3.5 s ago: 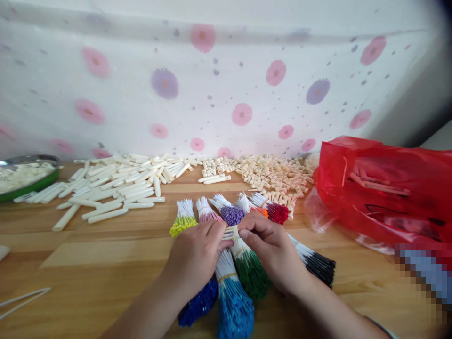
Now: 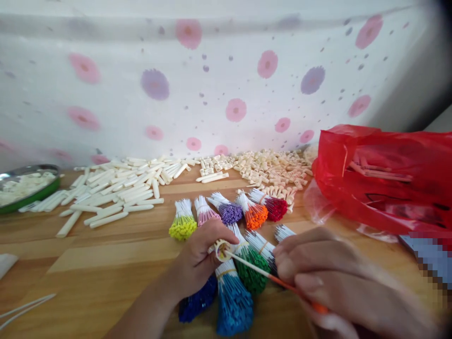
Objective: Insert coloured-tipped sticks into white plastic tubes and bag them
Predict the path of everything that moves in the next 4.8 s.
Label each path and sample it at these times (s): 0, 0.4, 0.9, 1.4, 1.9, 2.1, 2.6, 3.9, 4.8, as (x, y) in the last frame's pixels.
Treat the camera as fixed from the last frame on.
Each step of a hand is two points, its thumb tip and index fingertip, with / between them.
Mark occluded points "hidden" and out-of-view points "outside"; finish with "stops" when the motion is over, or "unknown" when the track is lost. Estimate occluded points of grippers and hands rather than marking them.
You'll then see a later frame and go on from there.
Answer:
white slotted plastic tube: (220, 250) (226, 259) (227, 251) (227, 241) (228, 235) (226, 232) (226, 226) (227, 227) (207, 227)
orange-tipped stick: hidden (244, 266) (243, 252) (228, 241) (228, 236) (226, 234) (224, 227) hidden hidden
red-tipped stick: hidden hidden hidden hidden hidden hidden hidden (282, 202) (226, 232)
left hand: (229, 250)/(237, 249) (236, 260)/(241, 261) (232, 256)/(239, 251) (229, 246)/(235, 231) (229, 240)/(227, 228) (227, 238)/(226, 225) (222, 231)/(223, 224) (224, 231)/(225, 224) (222, 232)/(223, 237)

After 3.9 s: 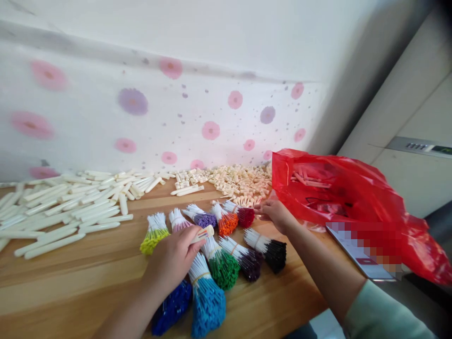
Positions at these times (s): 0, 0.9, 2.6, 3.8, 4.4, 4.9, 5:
white slotted plastic tube: (203, 234) (185, 234) (186, 228) (188, 234) (183, 231) stops
red-tipped stick: (251, 209) (202, 235) hidden (213, 265) (200, 238) (200, 248) (200, 249)
left hand: (200, 238)/(202, 232) (199, 236)/(200, 241) (193, 231)/(191, 238) (202, 250)/(203, 252) (203, 239)/(201, 249) stops
right hand: (254, 207)/(253, 206) (209, 230)/(205, 231) unknown

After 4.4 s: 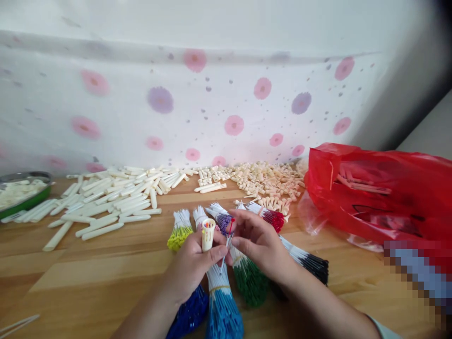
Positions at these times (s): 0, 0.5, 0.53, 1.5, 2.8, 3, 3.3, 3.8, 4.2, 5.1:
white slotted plastic tube: (208, 234) (209, 236) (208, 236) (210, 253) (219, 235) (220, 234) (220, 233) (198, 221) (205, 237) (205, 241)
red-tipped stick: (227, 245) (227, 258) (227, 259) (242, 262) (220, 234) (220, 235) (219, 235) hidden hidden hidden
left hand: (230, 247)/(227, 256) (229, 249)/(229, 256) (229, 250)/(229, 257) (224, 248)/(222, 252) (220, 241)/(218, 232) (221, 239)/(217, 231) (220, 238)/(215, 230) (205, 225)/(203, 225) (208, 256)/(206, 255) (204, 264)/(201, 264)
right hand: (231, 241)/(230, 217) (239, 242)/(229, 228) (238, 243)/(229, 231) (264, 286)/(265, 282) (234, 235)/(230, 242) (232, 231)/(232, 241) (229, 232)/(230, 240) (222, 264)/(218, 270) (200, 305)/(191, 302) (202, 295)/(189, 300)

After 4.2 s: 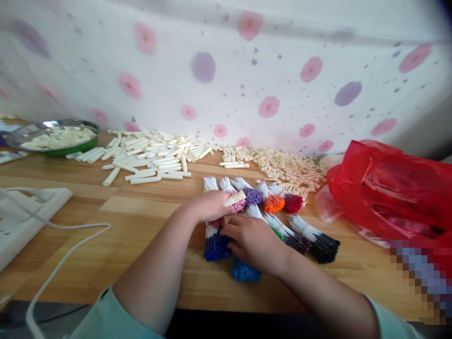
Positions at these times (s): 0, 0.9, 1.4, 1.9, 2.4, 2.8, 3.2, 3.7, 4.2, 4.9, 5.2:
white slotted plastic tube: (235, 199) (235, 202) (236, 203) (240, 197) (244, 197) (247, 201) (246, 208) (250, 211) (257, 207) (260, 201) (258, 198)
dark-blue-tipped stick: hidden hidden hidden (255, 232) (260, 207) (264, 204) (315, 215) (295, 210) (276, 203) (258, 202) (255, 199)
bundle of light-blue-tipped sticks: (244, 266) (244, 266) (252, 271) (251, 257) stops
left hand: (238, 213)/(234, 213) (234, 218)/(231, 218) (233, 219)/(229, 217) (243, 214)/(241, 213) (259, 210)/(252, 212) (261, 206)/(259, 206) (261, 206)/(257, 208) (261, 206)/(257, 209) (265, 212)/(262, 203) (260, 203)/(254, 200) (257, 202)/(250, 198)
right hand: (230, 243)/(223, 241) (232, 238)/(221, 238) (240, 247)/(232, 252) (273, 240)/(269, 241) (271, 204)/(269, 195) (280, 203)/(279, 202) (328, 241)/(348, 222) (302, 221)/(311, 212) (281, 209)/(279, 203) (274, 202)/(274, 207) (273, 199)/(270, 203)

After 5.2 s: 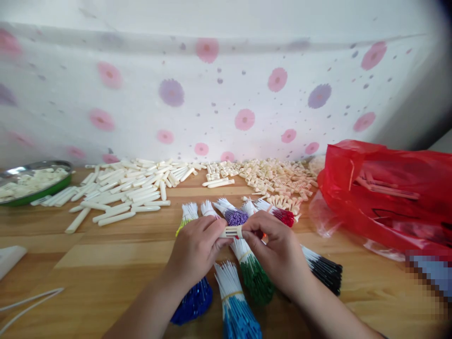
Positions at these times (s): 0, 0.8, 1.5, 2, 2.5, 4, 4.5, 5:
white slotted plastic tube: (232, 232) (232, 229) (232, 237) (230, 244) (235, 251) (218, 241) (223, 260) (225, 249)
light-blue-tipped stick: hidden hidden hidden hidden hidden (256, 240) (261, 289) (247, 255)
bundle of light-blue-tipped sticks: (236, 303) (236, 303) (236, 303) (234, 291) (234, 293) (237, 297) stops
left hand: (231, 236)/(227, 229) (230, 233)/(221, 236) (233, 250)/(227, 247) (228, 259)/(223, 261) (229, 264)/(229, 266) (234, 242)/(234, 241) (242, 253)/(238, 257) (235, 244)/(231, 250)
right hand: (247, 232)/(243, 239) (243, 228)/(241, 233) (262, 338)/(255, 325) (242, 314)/(233, 300) (245, 292)/(243, 304) (281, 246)/(274, 244) (279, 325)/(275, 312) (262, 265)/(250, 262)

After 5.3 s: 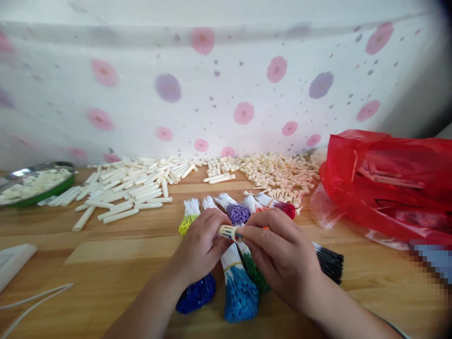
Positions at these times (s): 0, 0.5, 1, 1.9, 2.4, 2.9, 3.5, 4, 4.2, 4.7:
white slotted plastic tube: (228, 232) (234, 231) (232, 225) (253, 279) (253, 277) (237, 260) (215, 224) (225, 241) (225, 246) (231, 243)
light-blue-tipped stick: (237, 234) (233, 231) (231, 226) hidden hidden hidden hidden hidden hidden hidden
green-tipped stick: hidden hidden hidden hidden hidden (261, 270) (235, 228) (253, 248) (269, 266) (254, 253)
left hand: (235, 235)/(232, 231) (231, 229)/(228, 232) (226, 225)/(223, 230) (244, 271)/(262, 272) (241, 273)/(263, 267) (244, 268)/(246, 265) (234, 233)/(232, 243) (240, 240)/(240, 240) (242, 243)/(242, 246) (239, 239)/(237, 244)
right hand: (250, 239)/(237, 237) (247, 232)/(240, 236) (245, 228)/(236, 233) (265, 265)/(267, 261) (285, 261)/(286, 270) (287, 268)/(285, 280) (241, 228)/(239, 224) unknown

